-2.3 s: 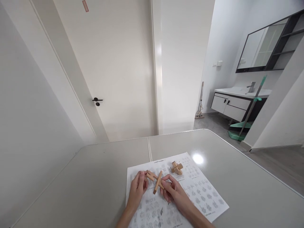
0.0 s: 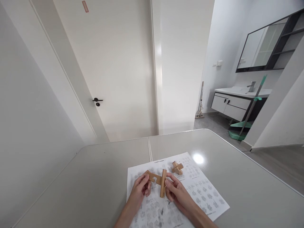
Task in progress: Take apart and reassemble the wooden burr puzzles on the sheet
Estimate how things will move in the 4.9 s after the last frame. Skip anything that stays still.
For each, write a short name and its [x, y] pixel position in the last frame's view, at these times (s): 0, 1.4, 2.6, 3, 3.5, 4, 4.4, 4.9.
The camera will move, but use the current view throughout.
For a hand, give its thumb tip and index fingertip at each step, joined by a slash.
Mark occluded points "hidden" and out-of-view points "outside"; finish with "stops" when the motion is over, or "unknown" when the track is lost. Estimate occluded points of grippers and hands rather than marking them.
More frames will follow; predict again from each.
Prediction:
darker notched wooden slat: [154, 178] [154, 178] [152, 197] [153, 199] [153, 199] [155, 200] [156, 190] [154, 185]
darker slotted wooden slat: [163, 183] [168, 179] [161, 190] [161, 192] [162, 202] [162, 201] [161, 201] [156, 190]
left hand: [150, 175]/[149, 181] [147, 172]/[147, 181] [152, 180]/[151, 187] [151, 182]/[152, 187] [151, 181]/[152, 186] [152, 182]/[154, 185] [159, 193]/[158, 183] [156, 192]/[160, 181]
right hand: [166, 180]/[162, 178] [169, 174]/[165, 177] [161, 190]/[160, 185] [161, 194]/[158, 185] [162, 190]/[161, 193] [162, 189]/[162, 193] [163, 186]/[163, 189] [163, 183]/[164, 188]

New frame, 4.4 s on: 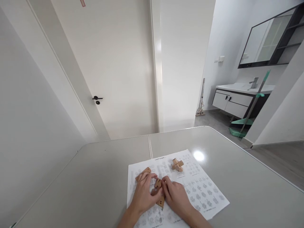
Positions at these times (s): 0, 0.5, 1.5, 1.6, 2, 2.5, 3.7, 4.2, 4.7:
darker notched wooden slat: [156, 187] [154, 181] [147, 169] [146, 169] [141, 172] stops
darker slotted wooden slat: [161, 197] [156, 186] [150, 174] [150, 174] [145, 175] stops
darker notched wooden slat: [143, 174] [144, 172] [139, 169] stops
pale notched wooden block: [178, 165] [178, 165] [178, 165] [178, 165] [178, 165] [178, 165] [178, 164] [169, 167] [160, 171]
pale notched wooden block: [180, 164] [180, 164] [180, 164] [180, 164] [180, 164] [180, 164] [180, 162] [171, 165] [161, 169]
pale notched wooden block: [179, 167] [179, 167] [179, 167] [179, 167] [179, 167] [179, 167] [177, 166] [169, 169] [161, 173]
left hand: [159, 189]/[159, 180] [156, 188]/[160, 178] [148, 180]/[154, 173] [150, 181]/[155, 177] [156, 186]/[164, 187] [153, 183]/[159, 184] [155, 187]/[160, 190] [155, 187]/[161, 190] [156, 178]/[155, 170]
right hand: [164, 183]/[163, 185] [163, 179]/[164, 184] [163, 181]/[164, 184] [163, 181]/[163, 184] [164, 181]/[163, 184] [164, 181]/[163, 184] [172, 170]/[177, 163] unknown

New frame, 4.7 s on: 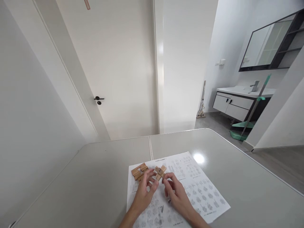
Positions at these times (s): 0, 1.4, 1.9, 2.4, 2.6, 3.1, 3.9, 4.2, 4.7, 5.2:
pale notched wooden block: [160, 172] [157, 183] [156, 182] [154, 181] [154, 180] [154, 181] [157, 192] [157, 192] [156, 188] [153, 179]
pale notched wooden block: [162, 170] [157, 185] [155, 184] [154, 183] [155, 181] [155, 183] [154, 188] [158, 182] [160, 179] [160, 179]
pale notched wooden block: [161, 174] [159, 183] [159, 181] [158, 181] [158, 183] [158, 184] [156, 184] [163, 175] [165, 173] [165, 173]
left hand: [156, 180]/[155, 171] [161, 189]/[158, 175] [160, 187]/[157, 174] [158, 184]/[159, 177] [157, 182]/[158, 182] [160, 187]/[157, 185] [166, 204]/[160, 188] [166, 203]/[160, 181] [161, 196]/[160, 181] [150, 184]/[154, 171]
right hand: [166, 181]/[164, 183] [162, 188]/[162, 186] [160, 185]/[161, 185] [159, 188]/[161, 189] [159, 189]/[161, 189] [159, 188]/[160, 188] [160, 188]/[157, 188] [166, 178]/[163, 180] [169, 173]/[164, 175] [169, 174]/[164, 175]

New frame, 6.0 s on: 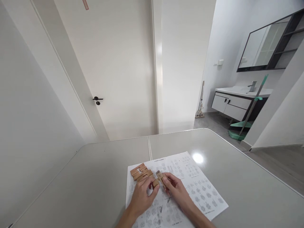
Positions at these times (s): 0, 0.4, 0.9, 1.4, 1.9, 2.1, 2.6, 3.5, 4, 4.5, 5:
pale notched wooden block: [156, 182] [155, 180] [155, 180] [155, 180] [155, 175] [154, 173] [157, 182] [152, 185] stops
pale notched wooden block: [161, 177] [161, 176] [161, 180] [161, 182] [153, 189] [153, 187] [167, 170] [160, 181] [155, 190] stops
left hand: [157, 184]/[156, 188] [156, 182]/[155, 189] [157, 182]/[159, 187] [157, 182]/[156, 186] [156, 181]/[152, 185] [153, 180]/[151, 182] [154, 185]/[154, 186] [149, 187]/[153, 179] [137, 174]/[138, 171] [135, 171]/[135, 172] [135, 171]/[135, 172]
right hand: [164, 178]/[160, 179] [163, 180]/[161, 177] [166, 180]/[159, 179] [165, 181]/[158, 178] [158, 194]/[156, 179] [156, 194]/[154, 182] [167, 174]/[167, 177] [163, 186]/[163, 185] [165, 192]/[158, 191] [164, 192]/[156, 189] [163, 191]/[156, 185]

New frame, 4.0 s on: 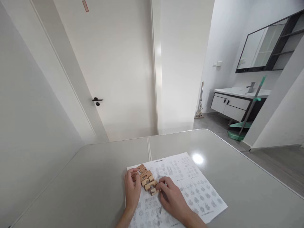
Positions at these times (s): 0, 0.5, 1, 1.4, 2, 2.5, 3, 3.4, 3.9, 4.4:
right hand: [164, 193]/[158, 192] [164, 193]/[156, 191] [163, 193]/[155, 186] [162, 193]/[155, 185] [161, 193]/[156, 186] [172, 190]/[166, 192] [171, 191]/[166, 195] stops

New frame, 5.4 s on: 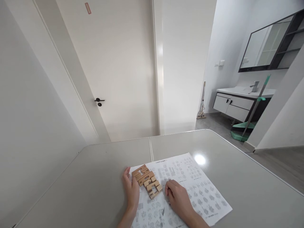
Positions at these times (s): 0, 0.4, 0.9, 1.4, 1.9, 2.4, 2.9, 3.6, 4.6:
left hand: [133, 176]/[129, 168] [133, 176]/[128, 168] [134, 175]/[132, 168] [135, 171]/[133, 166] [134, 167]/[135, 165] [131, 169]/[133, 165] [132, 171]/[135, 167] [128, 172]/[130, 166] [129, 171]/[130, 165]
right hand: [173, 191]/[168, 196] [174, 191]/[169, 196] [173, 191]/[168, 196] [174, 180]/[170, 183] [175, 175]/[172, 177] [176, 177]/[173, 180] stops

